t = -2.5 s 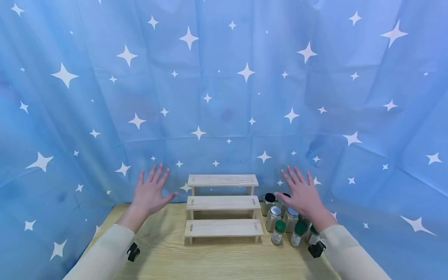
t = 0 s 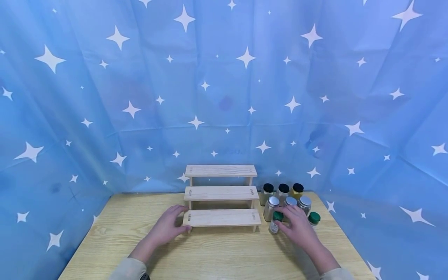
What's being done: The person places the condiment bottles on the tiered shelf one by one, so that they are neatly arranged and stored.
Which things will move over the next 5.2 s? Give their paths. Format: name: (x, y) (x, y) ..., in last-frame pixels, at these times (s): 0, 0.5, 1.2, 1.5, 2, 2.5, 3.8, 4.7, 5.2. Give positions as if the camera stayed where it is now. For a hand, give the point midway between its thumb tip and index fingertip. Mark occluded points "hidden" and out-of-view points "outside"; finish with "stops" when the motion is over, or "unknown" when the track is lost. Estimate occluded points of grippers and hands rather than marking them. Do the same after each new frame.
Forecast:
green-capped spice bottle: (276, 222) (276, 222) (277, 215) (271, 208) (254, 194) (235, 179) (204, 159) (200, 161) (200, 161)
right hand: (280, 216) (280, 217) (282, 208) (277, 201) (258, 186) (239, 170) (209, 150) (204, 153) (207, 154)

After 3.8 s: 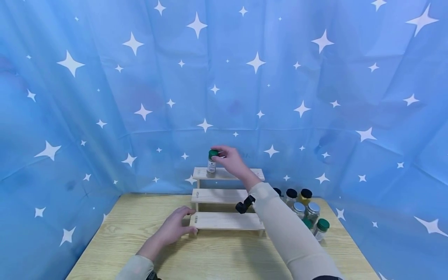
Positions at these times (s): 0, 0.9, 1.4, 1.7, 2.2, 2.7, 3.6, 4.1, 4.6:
right hand: (217, 153) (212, 155) (216, 157) (227, 167) (251, 184) (287, 198) (308, 222) stops

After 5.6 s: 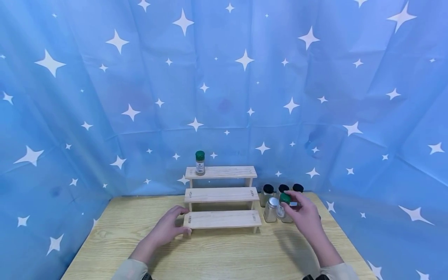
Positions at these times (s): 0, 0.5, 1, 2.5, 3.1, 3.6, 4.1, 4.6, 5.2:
green-capped spice bottle: (283, 205) (269, 190) (249, 173) (219, 162) stops
right hand: (289, 198) (274, 183) (254, 165) (223, 154) (223, 154) (227, 155) (247, 166) (278, 184) (306, 199)

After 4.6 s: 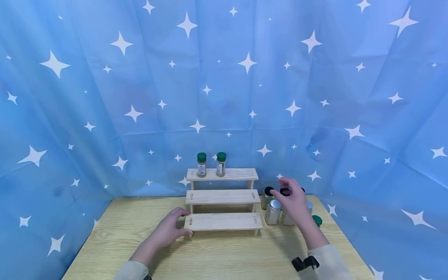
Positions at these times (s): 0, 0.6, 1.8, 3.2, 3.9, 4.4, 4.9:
green-capped spice bottle: (316, 222) (316, 222) (313, 227) (309, 208) (283, 186) (266, 177) (248, 167)
right hand: (280, 186) (307, 202) (319, 218) (315, 200) (288, 179) (270, 169) (253, 159)

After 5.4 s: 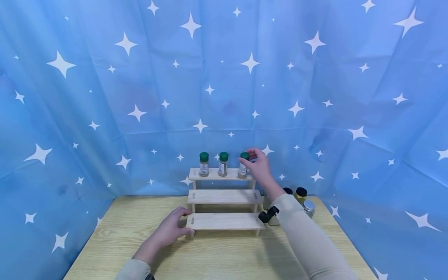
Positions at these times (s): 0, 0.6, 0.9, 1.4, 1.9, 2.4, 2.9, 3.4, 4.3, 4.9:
silver-lidded glass spice jar: (274, 219) (274, 219) (274, 219) (274, 219) (274, 219) (274, 219) (274, 219) (275, 213) (277, 208) (271, 200)
right hand: (248, 156) (246, 157) (246, 157) (249, 158) (266, 180) (279, 196) (280, 205) (280, 206) (281, 201) (275, 189)

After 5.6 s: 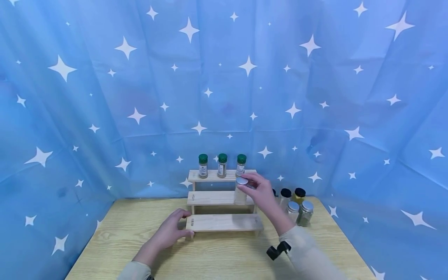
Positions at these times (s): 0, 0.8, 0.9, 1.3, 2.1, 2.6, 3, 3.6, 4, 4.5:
silver-lidded glass spice jar: (241, 191) (212, 188) (210, 188) (204, 188) stops
right hand: (244, 181) (214, 177) (213, 177) (207, 178) (205, 181) (208, 181) (224, 186) (270, 196) (293, 200) (297, 204)

